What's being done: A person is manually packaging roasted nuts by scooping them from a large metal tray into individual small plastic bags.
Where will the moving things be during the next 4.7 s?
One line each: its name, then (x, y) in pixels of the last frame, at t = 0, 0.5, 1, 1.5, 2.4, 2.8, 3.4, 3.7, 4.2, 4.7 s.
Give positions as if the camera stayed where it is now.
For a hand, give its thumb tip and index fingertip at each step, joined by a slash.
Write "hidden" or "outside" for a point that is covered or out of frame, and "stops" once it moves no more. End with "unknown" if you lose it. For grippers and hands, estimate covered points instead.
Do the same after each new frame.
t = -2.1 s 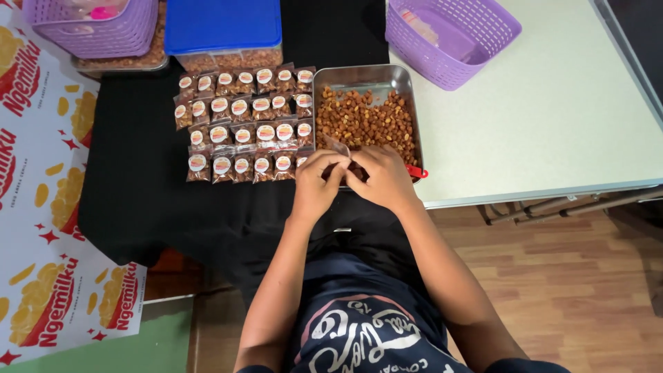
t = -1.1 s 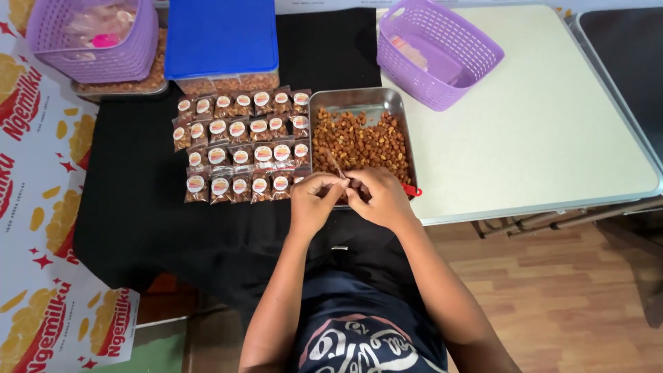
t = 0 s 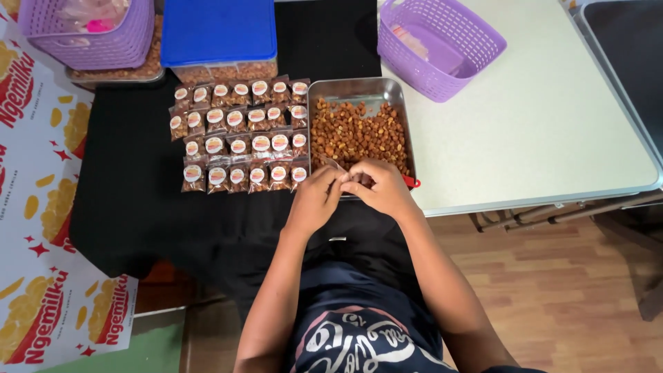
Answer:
small clear plastic bag with round label: (338, 169) (339, 168) (346, 173) (345, 165) (340, 176) (336, 179) (336, 181) (337, 180) (337, 189) (308, 182)
red plastic measuring spoon: (410, 181) (410, 181) (410, 181) (410, 181) (410, 181) (410, 181) (410, 181) (410, 181) (410, 181) (387, 174)
left hand: (343, 179)/(346, 182) (343, 178)/(345, 184) (348, 182)/(344, 190) (333, 178)/(333, 189) (349, 191)/(346, 162) (346, 189)/(342, 164) (347, 194)/(340, 162) (344, 193)/(336, 163) (347, 204)/(348, 173) (323, 183)/(313, 158)
right hand: (342, 184)/(347, 177) (348, 174)/(345, 178) (356, 179)/(357, 187) (361, 171)/(363, 181) (356, 179)/(361, 188) (354, 180)/(356, 176) (357, 176)/(339, 180) (362, 177)/(340, 170) (358, 186)/(333, 182) (391, 165)/(383, 157)

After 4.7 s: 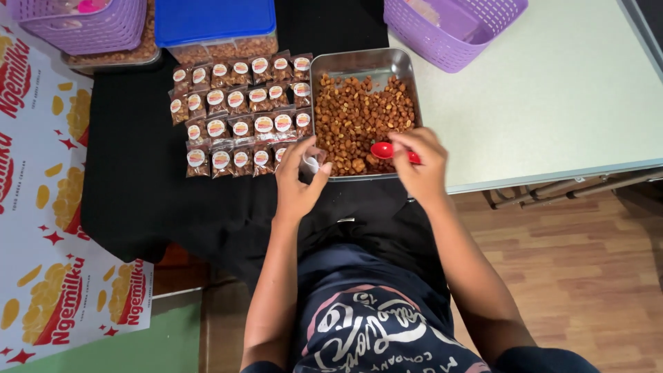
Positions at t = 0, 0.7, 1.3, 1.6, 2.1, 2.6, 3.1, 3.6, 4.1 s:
red plastic measuring spoon: (394, 152) (396, 155) (396, 135) (385, 134) (387, 135) (371, 142) (347, 150) (336, 161) (363, 144)
right hand: (397, 143)/(389, 134) (424, 158)/(425, 173) (405, 128)/(418, 139) (396, 129)/(406, 143) (410, 124)/(411, 142) (398, 132)/(395, 151) (371, 142)/(380, 162) (354, 162)/(369, 175) (390, 149)/(393, 158)

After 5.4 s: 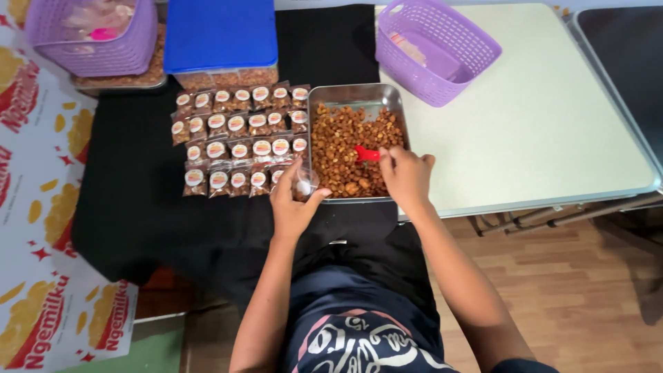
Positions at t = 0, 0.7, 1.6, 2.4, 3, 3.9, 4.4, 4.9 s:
red plastic measuring spoon: (371, 154) (374, 157) (376, 153) (332, 176) (328, 179) (371, 104) (359, 134) (376, 130)
right hand: (384, 155)/(389, 165) (388, 151)/(391, 168) (400, 149)/(396, 166) (350, 171)/(363, 191) (347, 184)/(358, 193) (390, 107)/(392, 107) (382, 139)/(382, 136) (386, 128)/(386, 125)

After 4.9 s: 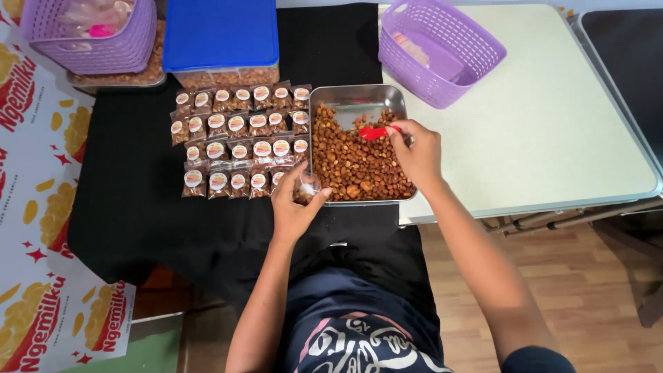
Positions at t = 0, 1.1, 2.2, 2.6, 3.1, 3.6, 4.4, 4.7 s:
red plastic measuring spoon: (379, 132) (363, 130) (365, 130) (365, 132) (360, 141) (335, 171) (322, 183) (369, 150)
right hand: (390, 130)/(389, 127) (382, 125)/(372, 124) (386, 122)/(377, 123) (385, 121)/(378, 123) (385, 129)/(376, 127) (363, 160)/(352, 157) (348, 185)/(338, 185) (398, 149)/(388, 143)

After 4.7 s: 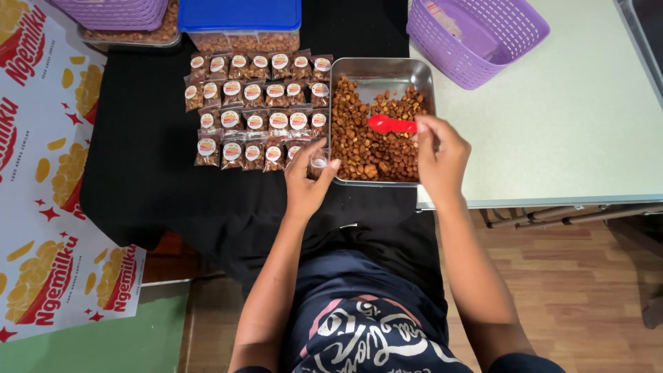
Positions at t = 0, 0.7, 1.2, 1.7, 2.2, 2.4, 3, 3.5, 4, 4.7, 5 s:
red plastic measuring spoon: (394, 125) (396, 129) (403, 126) (399, 130) (394, 131) (397, 131) (393, 132) (383, 138) (350, 151) (337, 157) (333, 156)
right hand: (425, 126)/(414, 120) (420, 132)/(414, 126) (429, 132)/(420, 124) (422, 133)/(414, 130) (417, 135)/(407, 133) (420, 132)/(410, 131) (418, 132)/(409, 131) (416, 134)/(406, 131) (385, 150)/(376, 145) (362, 168)/(349, 161) (362, 169)/(344, 165)

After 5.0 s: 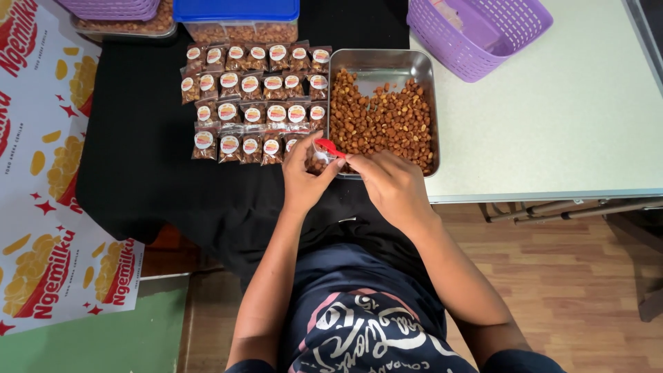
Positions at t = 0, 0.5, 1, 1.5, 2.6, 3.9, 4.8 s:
red plastic measuring spoon: (333, 149) (358, 135) (395, 122) (398, 123) (386, 132) (388, 130) (339, 147)
left hand: (344, 161)/(322, 134) (342, 159)/(319, 132) (330, 153)/(316, 133) (333, 152)/(314, 126) (339, 156)/(320, 126) stops
right hand: (361, 163)/(343, 158) (393, 145)/(378, 145) (420, 126)/(411, 117) (422, 129)/(415, 122) (410, 127)/(402, 127) (421, 127)/(411, 122) (365, 155)/(352, 148)

